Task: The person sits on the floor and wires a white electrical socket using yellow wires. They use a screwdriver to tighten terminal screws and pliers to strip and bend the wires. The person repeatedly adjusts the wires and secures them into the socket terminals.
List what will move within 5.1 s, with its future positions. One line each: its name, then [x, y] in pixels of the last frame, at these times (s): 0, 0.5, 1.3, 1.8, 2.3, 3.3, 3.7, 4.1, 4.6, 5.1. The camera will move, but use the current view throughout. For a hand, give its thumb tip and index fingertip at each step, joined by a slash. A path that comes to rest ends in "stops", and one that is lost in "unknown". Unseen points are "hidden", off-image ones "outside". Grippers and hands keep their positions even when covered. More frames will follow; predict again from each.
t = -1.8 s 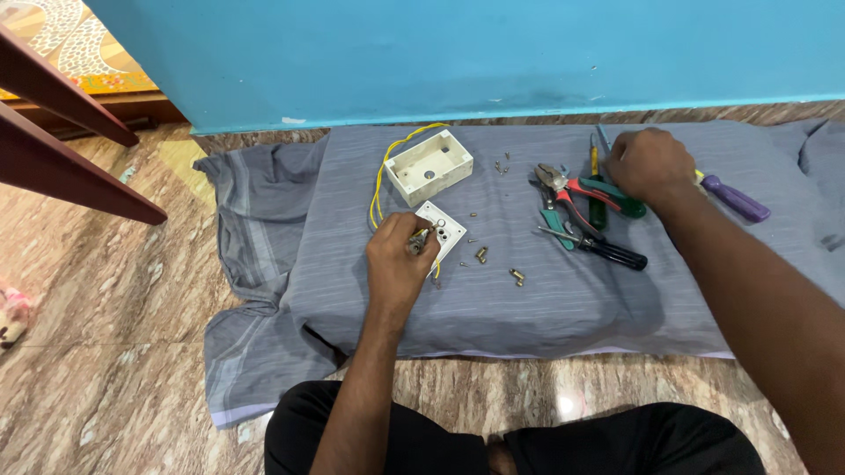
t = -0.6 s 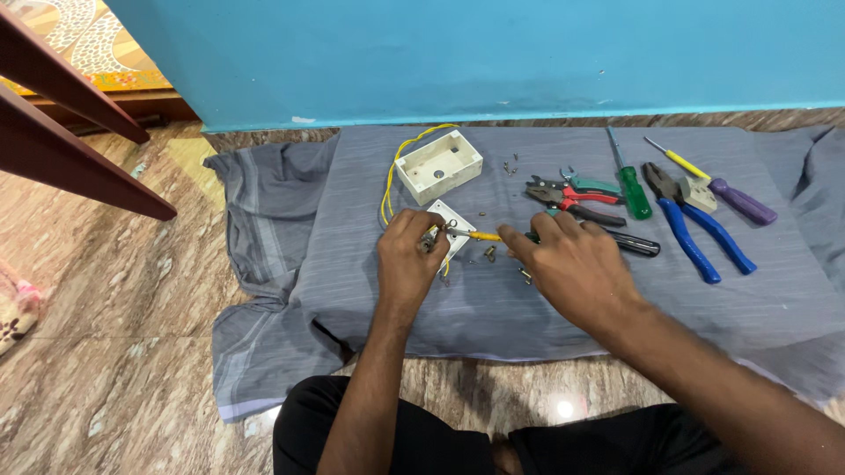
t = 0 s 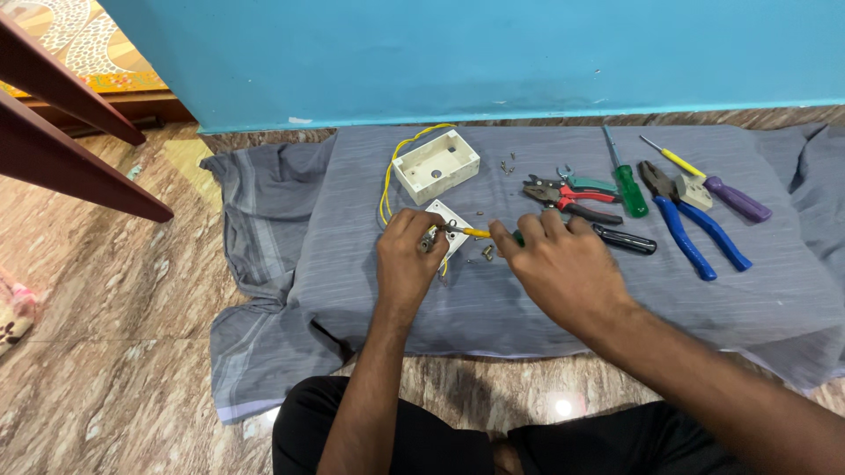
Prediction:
right hand: [532, 253]/[498, 221] [513, 255]/[506, 226] [510, 262]/[506, 260] [508, 246]/[496, 225] [519, 265]/[509, 253] [515, 253]/[481, 230] [486, 243]/[507, 226] [523, 254]/[502, 234] [525, 253]/[494, 230] [532, 248]/[503, 227]

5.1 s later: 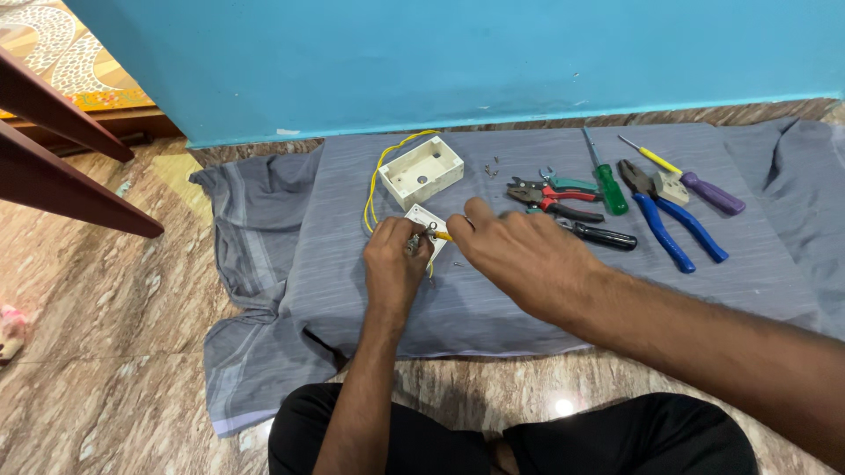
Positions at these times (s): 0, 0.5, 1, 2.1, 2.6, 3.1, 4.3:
green-handled screwdriver with yellow shaft: [483, 244] [488, 243] [510, 223] [566, 216] [534, 222] [515, 219] [515, 219]
yellow wires: [374, 174] [377, 175] [376, 174] [407, 163] [375, 166] [369, 163] [366, 170]
brass socket terminal: [415, 243] [416, 242] [416, 240] [436, 231] [404, 231] [389, 227] [381, 234]
left hand: [424, 237]/[418, 230] [424, 237]/[417, 230] [426, 233]/[421, 229] [441, 231]/[442, 222] [411, 226]/[407, 217] [405, 222]/[395, 203] [400, 228]/[393, 219]
right hand: [511, 247]/[483, 227] [476, 252]/[505, 252] [525, 238]/[542, 235] [564, 228]/[572, 214] [537, 245]/[525, 229] [489, 235]/[461, 229] [477, 252]/[462, 242]

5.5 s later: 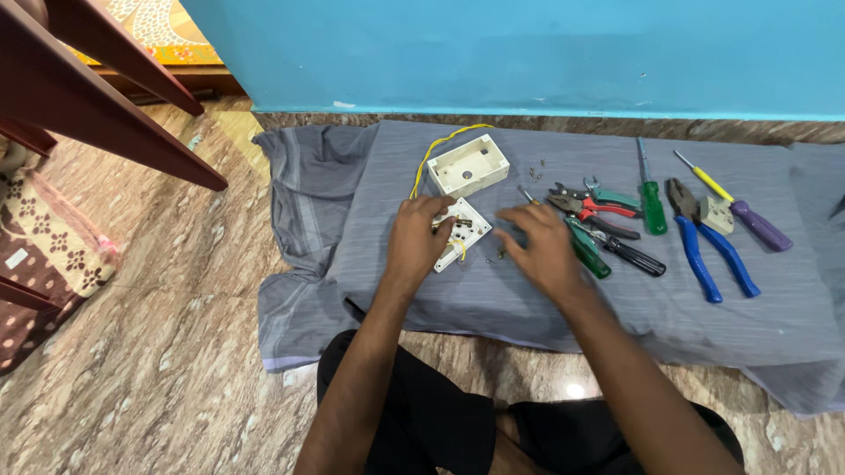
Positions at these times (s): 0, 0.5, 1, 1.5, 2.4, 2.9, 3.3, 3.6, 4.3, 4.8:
brass socket terminal: [503, 253] [503, 253] [503, 253] [503, 253] [503, 253] [503, 253] [505, 254] [520, 243] [533, 236] [521, 245]
left hand: [450, 221]/[450, 204] [448, 209]/[457, 203] [450, 208]/[457, 202] [445, 206]/[457, 202] [445, 224]/[451, 207] [460, 269]/[470, 252] [452, 274]/[460, 257] [453, 267]/[447, 255] [438, 265]/[450, 254] [448, 258]/[447, 248]
right hand: [497, 235]/[500, 215] [466, 217]/[466, 209] [468, 214]/[466, 204] [471, 213]/[468, 204] [546, 229]/[548, 216] [526, 245]/[522, 232] [509, 260]/[504, 248] [525, 245]/[523, 234] [534, 241]/[531, 227] [522, 246]/[522, 236]

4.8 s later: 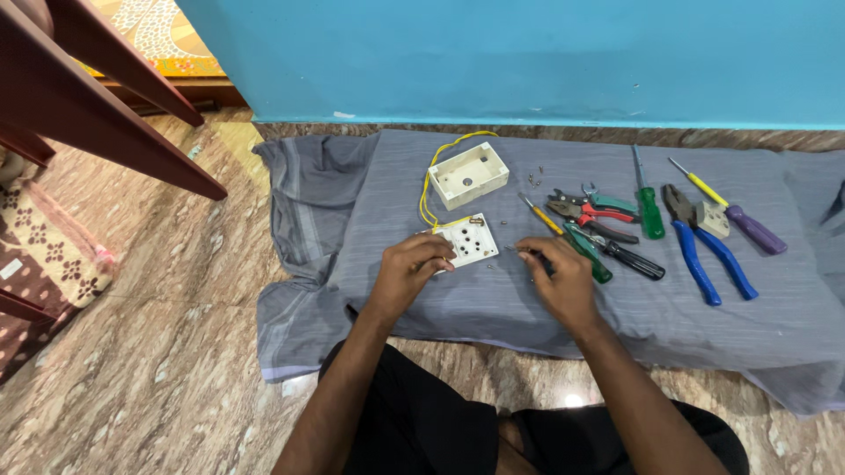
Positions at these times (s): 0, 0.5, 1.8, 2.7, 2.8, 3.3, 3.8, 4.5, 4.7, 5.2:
white socket plate: [463, 243] [458, 244] [456, 238] [447, 234] [449, 232] [472, 234] stops
brass socket terminal: [523, 253] [478, 242] [465, 237] hidden hidden hidden hidden hidden hidden hidden
left hand: [451, 265]/[451, 256] [453, 271]/[452, 255] [442, 233]/[444, 228] [423, 229]/[426, 224] [420, 231]/[422, 228] [453, 241]/[451, 236] [458, 245]/[460, 232] [455, 241]/[468, 230] [461, 237]/[467, 234] [466, 234]/[468, 229]
right hand: [523, 254]/[523, 244] [479, 247]/[473, 234] [472, 244]/[462, 229] [476, 255]/[454, 239] [468, 258]/[450, 237] [483, 261]/[487, 215] [497, 242]/[499, 213] [498, 238]/[493, 220] [501, 234]/[503, 219] [477, 243]/[476, 231]

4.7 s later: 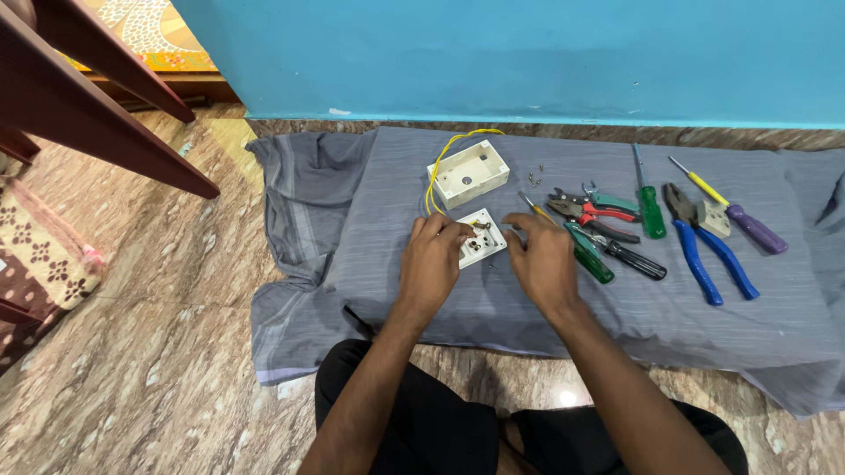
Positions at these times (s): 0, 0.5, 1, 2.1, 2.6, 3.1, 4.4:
white socket plate: [475, 239] [473, 239] [473, 239] [474, 238] [509, 233] stops
yellow wires: [437, 166] [438, 168] [438, 167] [441, 168] [482, 163] [481, 162] [484, 170]
brass socket terminal: hidden hidden hidden [483, 242] [516, 241] [519, 240] [510, 252]
left hand: [463, 239]/[469, 236] [468, 236]/[470, 231] [463, 240]/[469, 234] [476, 268]/[449, 222] [506, 264]/[496, 209] [503, 263]/[510, 228] [498, 239]/[505, 231]
right hand: [503, 236]/[505, 221] [479, 245]/[478, 232] [496, 248]/[487, 237] [490, 245]/[489, 240] [524, 244]/[525, 236] [526, 245]/[524, 238] [509, 256]/[519, 246]

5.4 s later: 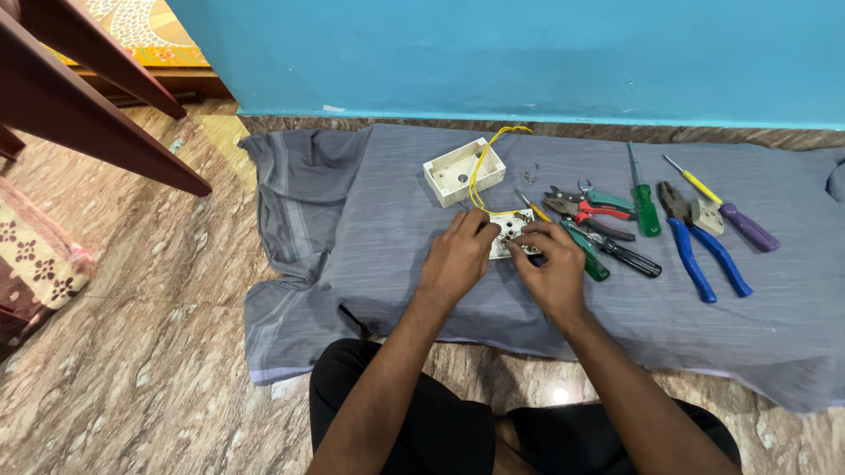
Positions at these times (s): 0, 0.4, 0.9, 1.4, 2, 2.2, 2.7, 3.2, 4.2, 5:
left hand: [488, 240]/[494, 234] [489, 241]/[495, 232] [489, 244]/[502, 235] [496, 237]/[501, 232] [502, 237]/[504, 232] [505, 237]/[504, 231] [495, 253]/[501, 247] [492, 255]/[502, 246] [510, 243]/[516, 232] [489, 248]/[504, 235]

